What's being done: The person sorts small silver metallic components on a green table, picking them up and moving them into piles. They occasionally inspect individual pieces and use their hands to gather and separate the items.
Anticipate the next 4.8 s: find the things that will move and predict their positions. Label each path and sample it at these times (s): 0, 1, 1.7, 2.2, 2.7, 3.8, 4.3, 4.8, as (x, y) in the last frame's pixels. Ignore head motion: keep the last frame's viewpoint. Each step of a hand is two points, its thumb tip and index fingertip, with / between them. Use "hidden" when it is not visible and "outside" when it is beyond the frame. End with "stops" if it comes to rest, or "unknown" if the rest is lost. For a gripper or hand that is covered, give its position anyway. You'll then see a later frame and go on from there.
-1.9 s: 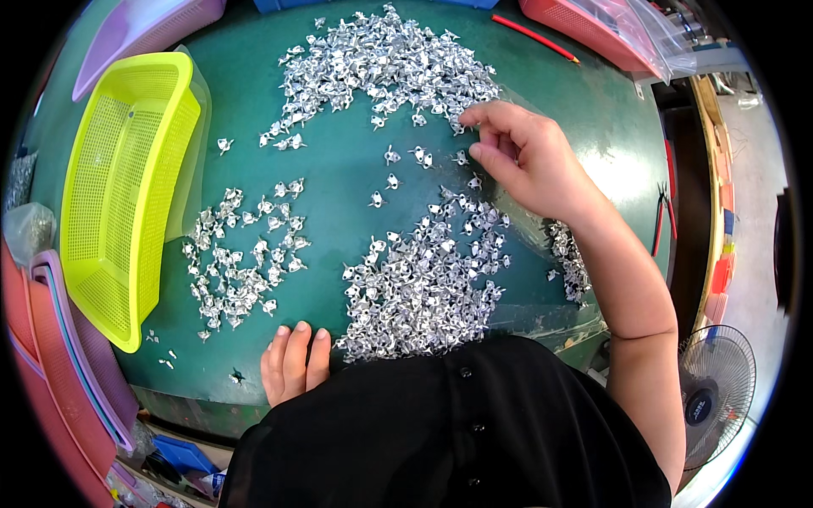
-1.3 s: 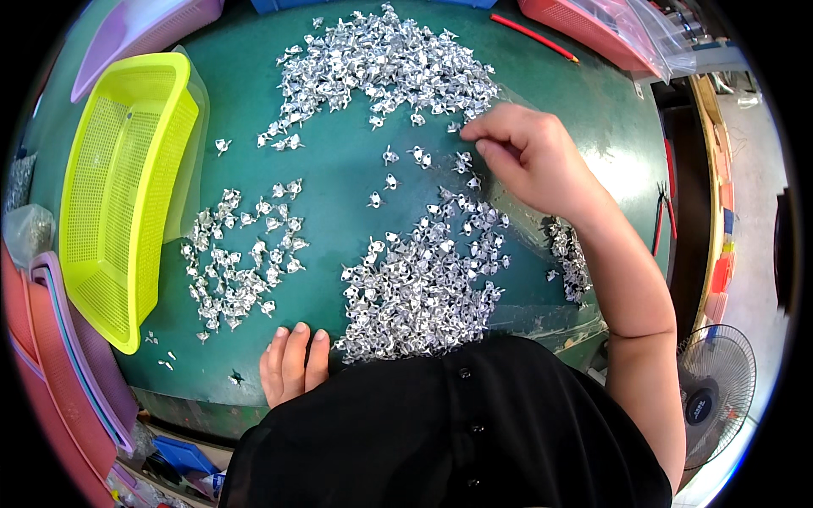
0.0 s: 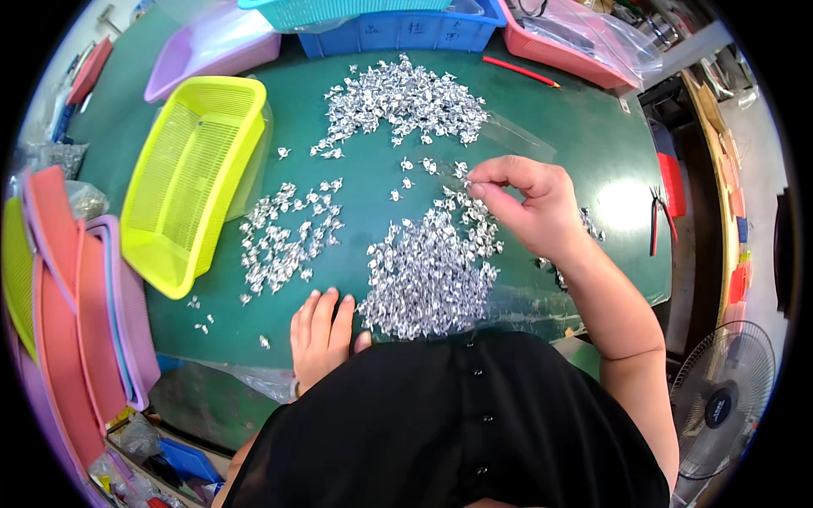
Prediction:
small silver metal component: (466, 184) (399, 376) (392, 369) (410, 369) hidden hidden hidden hidden
small pile of silver components: (586, 229) (586, 229) (586, 229) (586, 229) (586, 229) (564, 244) (572, 228) (569, 223)
left hand: (365, 330)/(347, 301) (385, 375)/(392, 370) (391, 380)/(384, 379) (405, 372)/(401, 371) (403, 342)/(405, 315) (419, 347)/(392, 301) stops
right hand: (478, 189)/(471, 179) (411, 383)/(408, 388) (406, 372)/(396, 369) (418, 374)/(410, 373) (588, 286)/(592, 280) (543, 293)/(566, 232) (524, 275)/(521, 233) (543, 250)/(542, 213)

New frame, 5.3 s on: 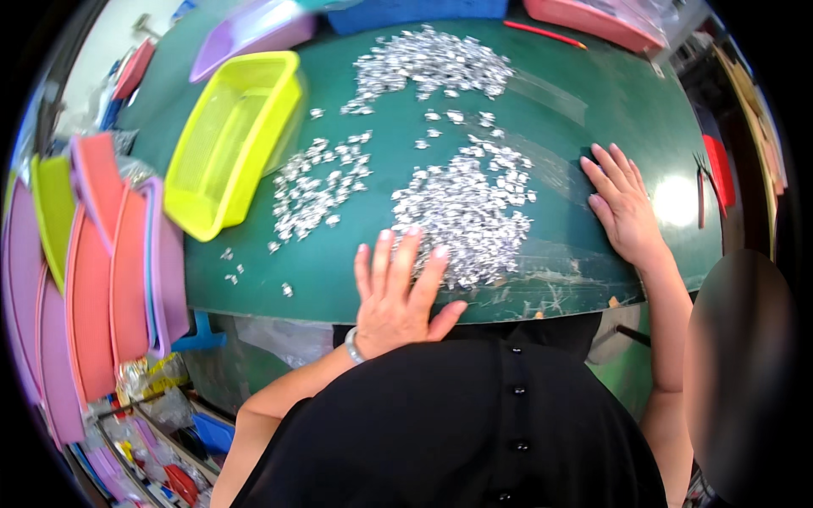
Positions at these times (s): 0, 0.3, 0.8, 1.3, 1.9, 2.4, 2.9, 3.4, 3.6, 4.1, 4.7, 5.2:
small pile of silver components: hidden hidden hidden hidden hidden (606, 182) (611, 199) stops
medium pile of silver components: (318, 185) (318, 185) (318, 185) (318, 185) (318, 185) (318, 185) (315, 193) (323, 192) (308, 198) (296, 221) (301, 234) (311, 234)
left hand: (459, 304)/(438, 248) (473, 290)/(453, 231) (391, 272)/(356, 228) (380, 255)/(346, 205) (355, 270)/(329, 229) (353, 283)/(333, 246) (318, 267)/(284, 220) (329, 265)/(300, 218) (319, 268)/(296, 223) (291, 280)/(277, 240) (300, 306)/(289, 283) (295, 300)/(288, 283)
right hand: (597, 196)/(587, 161) (612, 179)/(602, 143) (600, 153)/(596, 117) (603, 157)/(605, 128) (597, 186)/(600, 156) (607, 191)/(604, 152) (350, 207)/(334, 151) (319, 167)/(317, 125) (324, 206)/(313, 163) (305, 241)/(285, 192) (331, 259)/(308, 209) (358, 263)/(329, 212)

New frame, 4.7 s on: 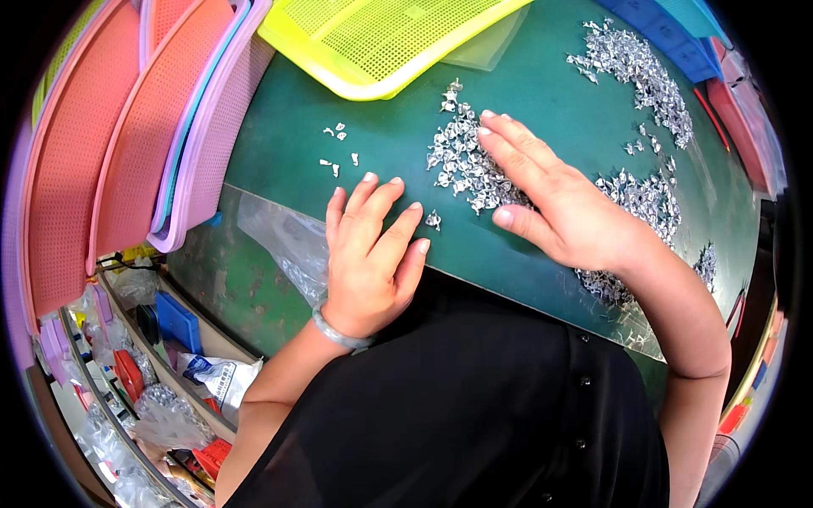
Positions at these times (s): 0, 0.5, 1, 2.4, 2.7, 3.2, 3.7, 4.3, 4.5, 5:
medium pile of silver components: (473, 157) (486, 165) (486, 165) (475, 157) (503, 182) (485, 173) stops
left hand: (409, 243)/(414, 210) (407, 233)/(412, 208) (426, 227)/(425, 202) (508, 230)/(541, 208) (481, 184)/(510, 140) (440, 105)/(459, 87) (439, 128)/(440, 113) (395, 145)/(417, 122) (406, 145)/(428, 122) (436, 126)/(431, 122)
right hand: (501, 208)/(491, 131) (563, 239)/(556, 162) (593, 306)/(598, 283) (579, 314)/(590, 290) (579, 314)/(588, 293) (581, 314)/(589, 292) (580, 312)/(590, 291) (582, 310)/(591, 290) (584, 308)/(592, 289) (584, 304)/(595, 284)

